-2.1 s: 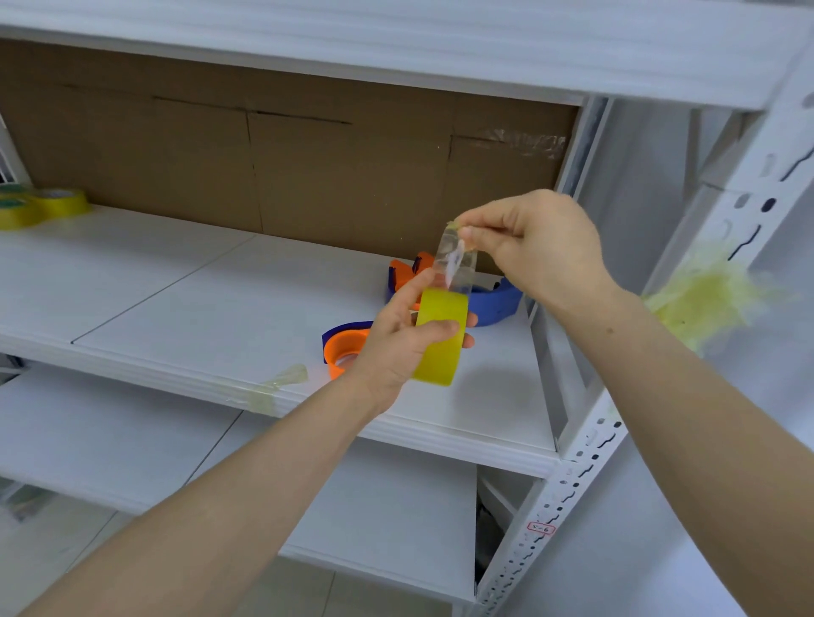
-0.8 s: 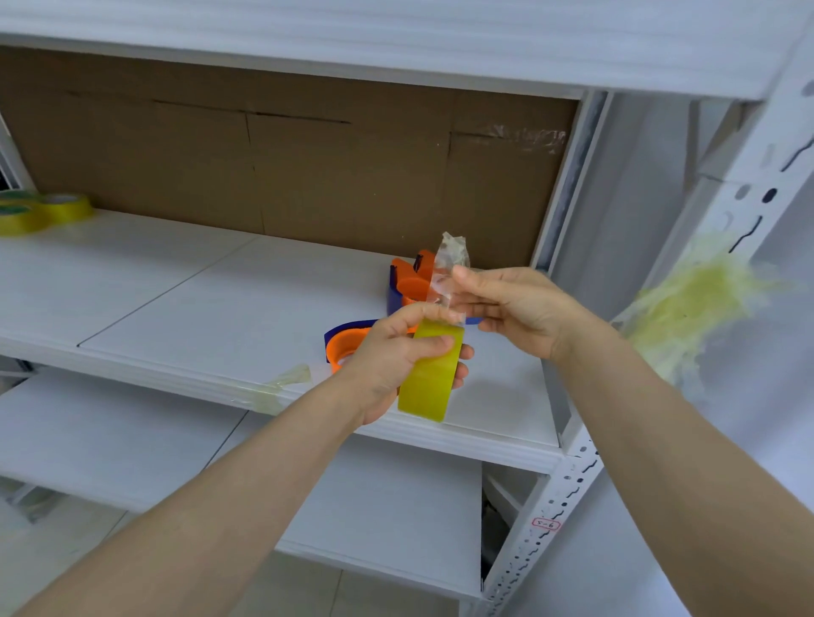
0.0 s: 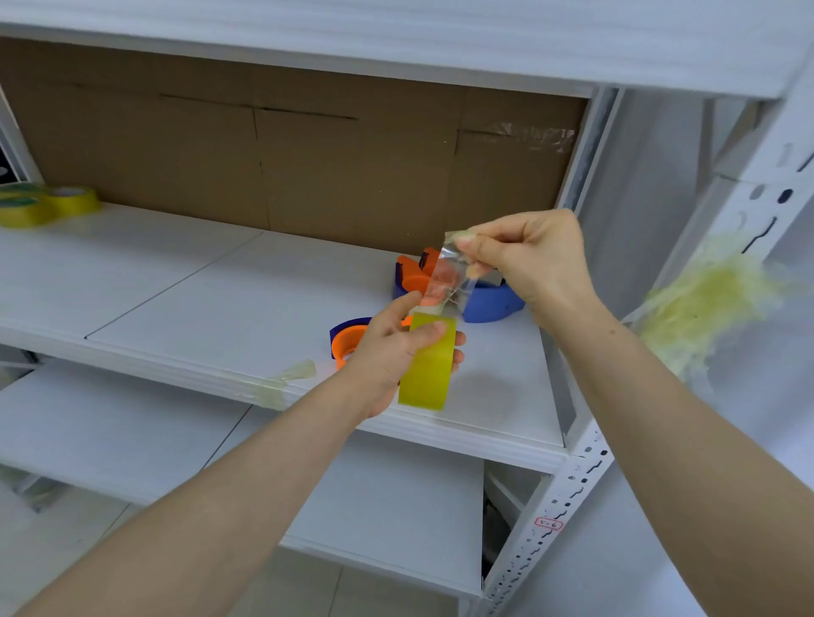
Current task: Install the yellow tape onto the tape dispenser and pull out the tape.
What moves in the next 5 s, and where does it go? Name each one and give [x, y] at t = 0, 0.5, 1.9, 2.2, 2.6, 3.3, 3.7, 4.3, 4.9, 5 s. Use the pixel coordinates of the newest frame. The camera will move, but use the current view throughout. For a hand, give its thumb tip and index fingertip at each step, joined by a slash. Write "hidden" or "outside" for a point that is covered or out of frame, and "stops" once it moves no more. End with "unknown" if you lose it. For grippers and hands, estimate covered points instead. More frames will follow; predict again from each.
yellow tape roll: [427, 363] [454, 369] [458, 355] [447, 368] [452, 360] [432, 355] [422, 379] [418, 391] [400, 397] [400, 403]
orange and blue tape dispenser: [351, 341] [351, 341] [388, 314] [392, 330] [416, 344] [436, 321] [443, 362] [438, 368] [426, 361] [426, 360]
left hand: [450, 329]/[444, 297] [455, 352]/[446, 305] [394, 344]/[402, 310] [408, 291]/[434, 309] [444, 380]/[440, 339] [467, 362]/[455, 345] [443, 359]/[443, 362] [440, 365]/[432, 370] [422, 352]/[395, 320] [420, 336]/[403, 311]
right hand: [462, 236]/[461, 235] [461, 233]/[462, 238] [474, 258]/[471, 258] [465, 241]/[462, 241] [469, 251]/[462, 256] [458, 247]/[456, 250] [465, 290]/[474, 285] [462, 318]/[475, 315] [450, 303]/[461, 301] [448, 301]/[457, 300]

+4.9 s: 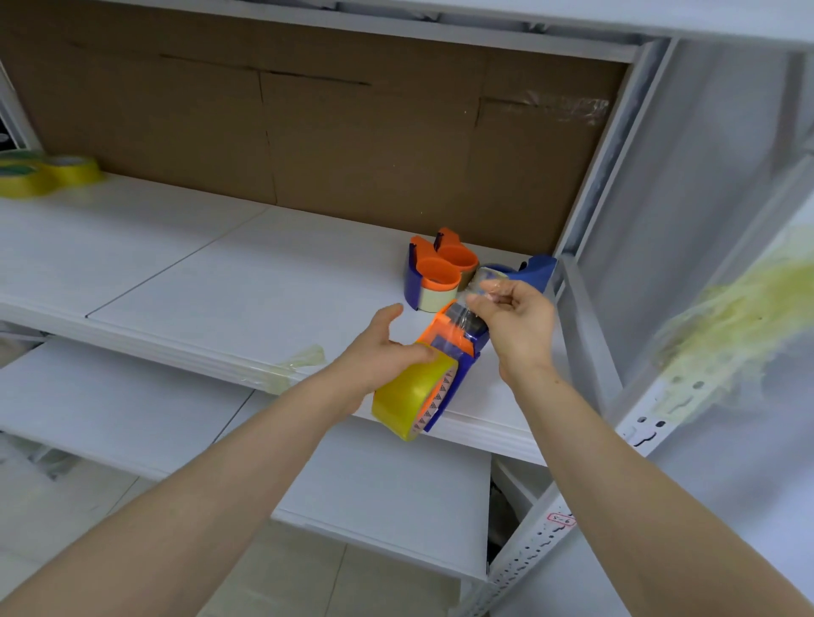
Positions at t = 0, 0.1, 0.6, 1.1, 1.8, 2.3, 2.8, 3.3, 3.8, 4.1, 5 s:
yellow tape roll: [415, 391] [415, 396] [424, 398] [427, 404] [419, 407] stops
left hand: [440, 344]/[410, 307] [438, 326]/[419, 298] [441, 329]/[436, 318] [451, 337]/[446, 333] [455, 335]/[437, 342] [462, 346]/[437, 344] [461, 347]/[436, 347] [456, 339]/[434, 348] [454, 341]/[433, 349] [463, 351]/[432, 347] [443, 334]/[435, 344]
right hand: [471, 291]/[484, 289] [468, 288]/[479, 288] [474, 295]/[486, 293] [482, 305]/[492, 306] [462, 295]/[473, 293] [470, 301]/[476, 299] [474, 300]/[480, 303] [453, 291]/[462, 286] [453, 295]/[461, 292] [467, 304]/[480, 300] [478, 312]/[495, 315]

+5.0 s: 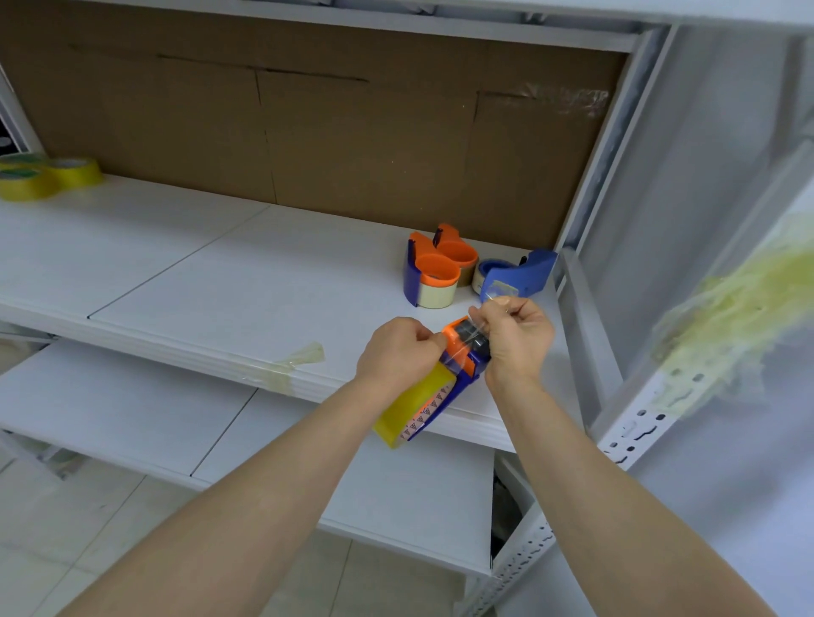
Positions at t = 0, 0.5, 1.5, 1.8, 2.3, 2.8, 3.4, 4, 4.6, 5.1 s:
yellow tape roll: [415, 403] [410, 402] [414, 402] [408, 395] [415, 381] [423, 368] [427, 367] [418, 358] [404, 347] [396, 341]
orange and blue tape dispenser: [455, 363] [449, 358] [454, 364] [450, 361] [453, 348] [453, 332] [455, 331] [447, 318] [425, 304] [426, 298]
left hand: [441, 330]/[434, 340] [441, 334]/[433, 338] [441, 329]/[431, 342] [430, 326]/[406, 342] [435, 346]/[432, 355] [445, 307]/[428, 345] [444, 319]/[435, 344] [429, 320]/[415, 359] [412, 301]/[395, 341] [396, 300]/[387, 343]
right hand: [476, 307]/[493, 310] [473, 299]/[485, 303] [476, 296]/[487, 301] [477, 293]/[489, 299] [480, 275]/[492, 283] [504, 255]/[507, 263] [488, 245]/[492, 248] [462, 283]/[468, 291] [444, 277]/[444, 287] [456, 241]/[463, 242]

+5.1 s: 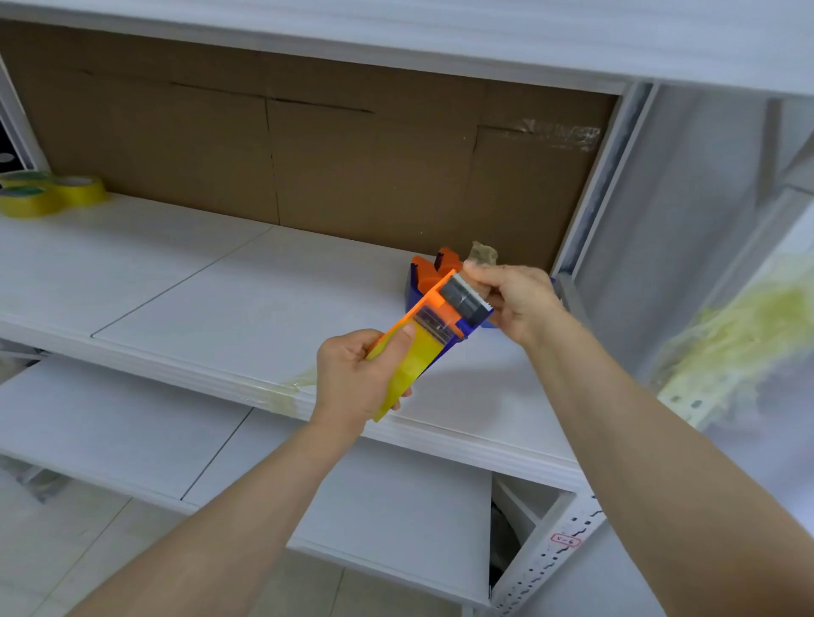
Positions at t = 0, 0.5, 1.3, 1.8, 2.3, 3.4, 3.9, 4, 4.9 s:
yellow tape roll: [404, 365] [408, 374] [408, 385] [408, 401] [404, 399] [396, 387] [388, 377] [389, 376] [187, 336]
orange and blue tape dispenser: [436, 324] [439, 329] [425, 342] [428, 338] [423, 340] [412, 331] [399, 330] [400, 328] [185, 283]
left hand: [406, 325]/[399, 368] [407, 335]/[405, 375] [388, 346]/[386, 325] [462, 338]/[428, 293] [455, 342]/[423, 294] [431, 309]/[398, 274] [380, 347]/[376, 364] [381, 341]/[379, 365] [157, 290]/[174, 319]
right hand: [462, 269]/[469, 269] [444, 295]/[442, 301] [441, 285]/[452, 290] [435, 287]/[443, 290] [425, 293]/[436, 298] [442, 343]/[441, 327] [415, 350]/[427, 326] [430, 341]/[441, 324] [290, 403]/[273, 399]

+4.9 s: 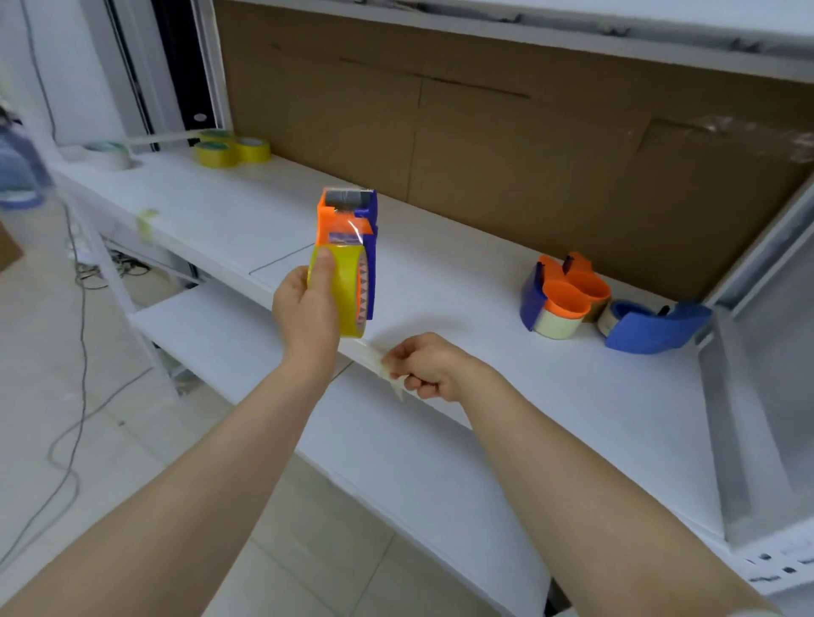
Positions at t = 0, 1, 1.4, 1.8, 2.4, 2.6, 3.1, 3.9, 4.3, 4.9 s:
yellow tape roll: [340, 290] [363, 302] [415, 318] [466, 335] [505, 349] [505, 352] [520, 352] [516, 362] [521, 361] [528, 372]
orange and blue tape dispenser: [347, 242] [378, 258] [441, 277] [491, 295] [522, 301] [526, 313] [549, 315] [553, 323] [563, 316] [567, 331]
left hand: [325, 244]/[333, 273] [352, 263]/[361, 289] [413, 288]/[410, 321] [474, 308]/[462, 340] [514, 313]/[491, 352] [518, 302]/[500, 342] [536, 306]/[515, 341] [534, 309]/[510, 344] [527, 310]/[506, 351] [541, 321]/[521, 354]
right hand: [402, 373]/[388, 365] [422, 348]/[414, 330] [511, 249]/[493, 244] [517, 264]/[525, 250] [555, 256]/[556, 260] [558, 257]/[561, 262] [598, 245]/[600, 249] [614, 271]/[624, 273] [572, 305]/[561, 316] [604, 272]/[591, 281]

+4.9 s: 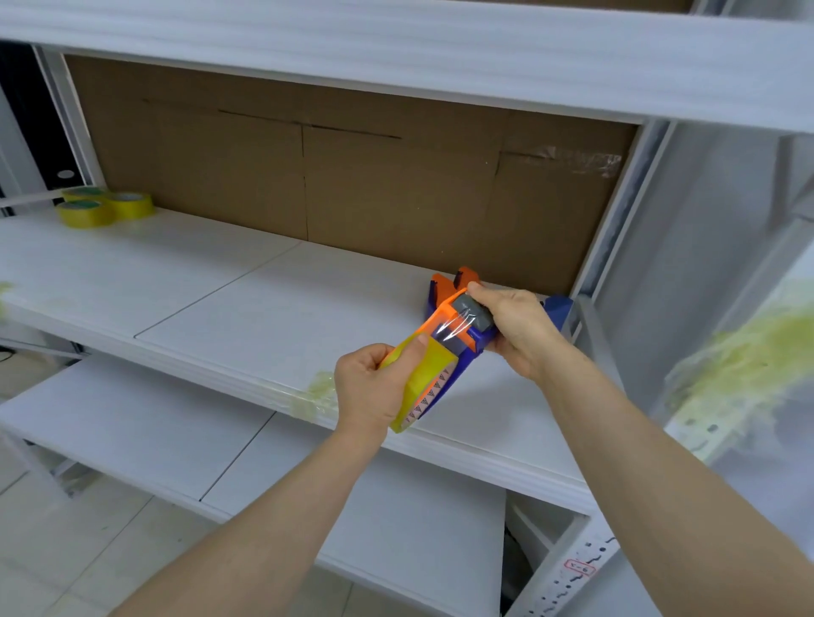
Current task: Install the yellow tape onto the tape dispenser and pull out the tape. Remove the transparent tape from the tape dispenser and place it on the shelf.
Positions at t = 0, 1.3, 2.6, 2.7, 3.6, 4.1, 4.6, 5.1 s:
yellow tape roll: [420, 382] [477, 383] [548, 384] [548, 384] [548, 384] [548, 384] [548, 384] hidden
orange and blue tape dispenser: [453, 338] [482, 355] [535, 370] [535, 370] [535, 370] [535, 370] [535, 370] hidden
orange and blue tape dispenser: [440, 290] [440, 290] [430, 294] [418, 301] [447, 356] [440, 388] [438, 386] hidden
transparent tape roll: [449, 334] [449, 334] [435, 323] [423, 320] [436, 374] [431, 366] [338, 300] outside
left hand: [419, 334]/[407, 366] [438, 353]/[456, 369] [385, 337]/[384, 338] [409, 338]/[379, 320] [450, 394]/[431, 344] [449, 378]/[421, 323] [321, 279]/[359, 300] outside
right hand: [466, 283]/[461, 292] [489, 376]/[496, 365] [446, 301]/[450, 278] [446, 308]/[442, 296] [481, 346]/[463, 326] [489, 369]/[465, 336] [322, 337]/[350, 279] outside/[12, 239]

